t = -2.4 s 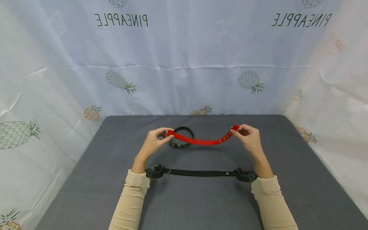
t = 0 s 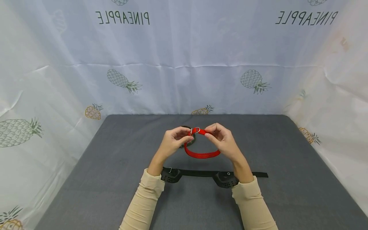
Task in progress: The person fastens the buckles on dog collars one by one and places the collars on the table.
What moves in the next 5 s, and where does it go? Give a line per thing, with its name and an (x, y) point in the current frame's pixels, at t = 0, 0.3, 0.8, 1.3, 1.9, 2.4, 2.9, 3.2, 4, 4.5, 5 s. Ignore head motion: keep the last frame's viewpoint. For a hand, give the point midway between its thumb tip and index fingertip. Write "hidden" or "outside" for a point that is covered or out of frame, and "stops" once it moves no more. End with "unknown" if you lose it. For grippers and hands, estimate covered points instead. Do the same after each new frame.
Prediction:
left hand: (193, 137) (193, 137) (196, 136) (198, 135) (200, 140) stops
right hand: (205, 135) (205, 135) (205, 135) (204, 137) (198, 138) (203, 135) (202, 136) (202, 137) (202, 135) (199, 138) (199, 139)

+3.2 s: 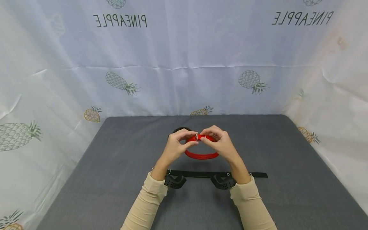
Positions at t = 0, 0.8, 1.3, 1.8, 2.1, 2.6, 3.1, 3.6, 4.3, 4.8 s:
left hand: (198, 140) (198, 137) (198, 138) (198, 139) (197, 139) (192, 136) (188, 133) (179, 129) (181, 128) (187, 131)

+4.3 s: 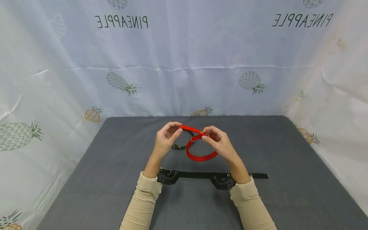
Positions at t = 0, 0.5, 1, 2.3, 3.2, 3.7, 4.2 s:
left hand: (181, 129) (187, 132) (198, 141) (196, 142) (201, 145) (198, 144) (197, 141)

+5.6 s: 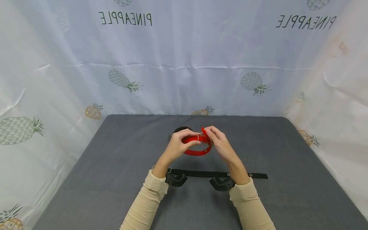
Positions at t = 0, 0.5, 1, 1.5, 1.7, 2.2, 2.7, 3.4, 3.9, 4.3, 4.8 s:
right hand: (204, 133) (204, 136) (203, 139) (204, 140) (204, 141) (204, 139) (201, 138) (204, 141) (204, 145) (203, 141) (205, 139)

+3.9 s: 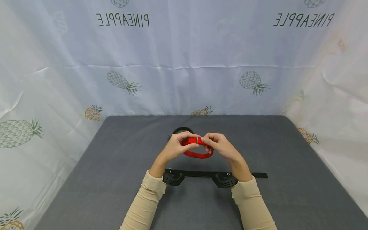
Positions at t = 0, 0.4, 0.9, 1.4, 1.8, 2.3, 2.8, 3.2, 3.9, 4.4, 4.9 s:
red dog collar: (197, 155) (196, 155) (194, 152) (195, 151) (198, 148) (204, 141) (203, 132) (206, 132) (209, 135) (211, 137) (211, 137)
left hand: (199, 144) (198, 142) (194, 137) (193, 136) (190, 134) (186, 132) stops
right hand: (203, 145) (203, 141) (205, 139) (207, 139) (208, 138) (212, 137) (211, 137) (212, 138) (212, 142) (210, 146) (210, 148)

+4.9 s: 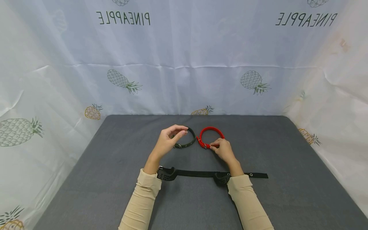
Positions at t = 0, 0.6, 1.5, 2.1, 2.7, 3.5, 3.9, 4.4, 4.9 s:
black dog collar: (209, 174) (209, 174) (209, 174) (209, 174) (208, 173) (206, 157) (206, 145) (207, 130) (205, 138)
left hand: (186, 132) (178, 132) (169, 156) (165, 170) (164, 172) (161, 156) (158, 144) (158, 133) (166, 128)
right hand: (210, 148) (214, 146) (244, 163) (251, 177) (253, 177) (253, 162) (256, 154) (258, 142) (245, 133)

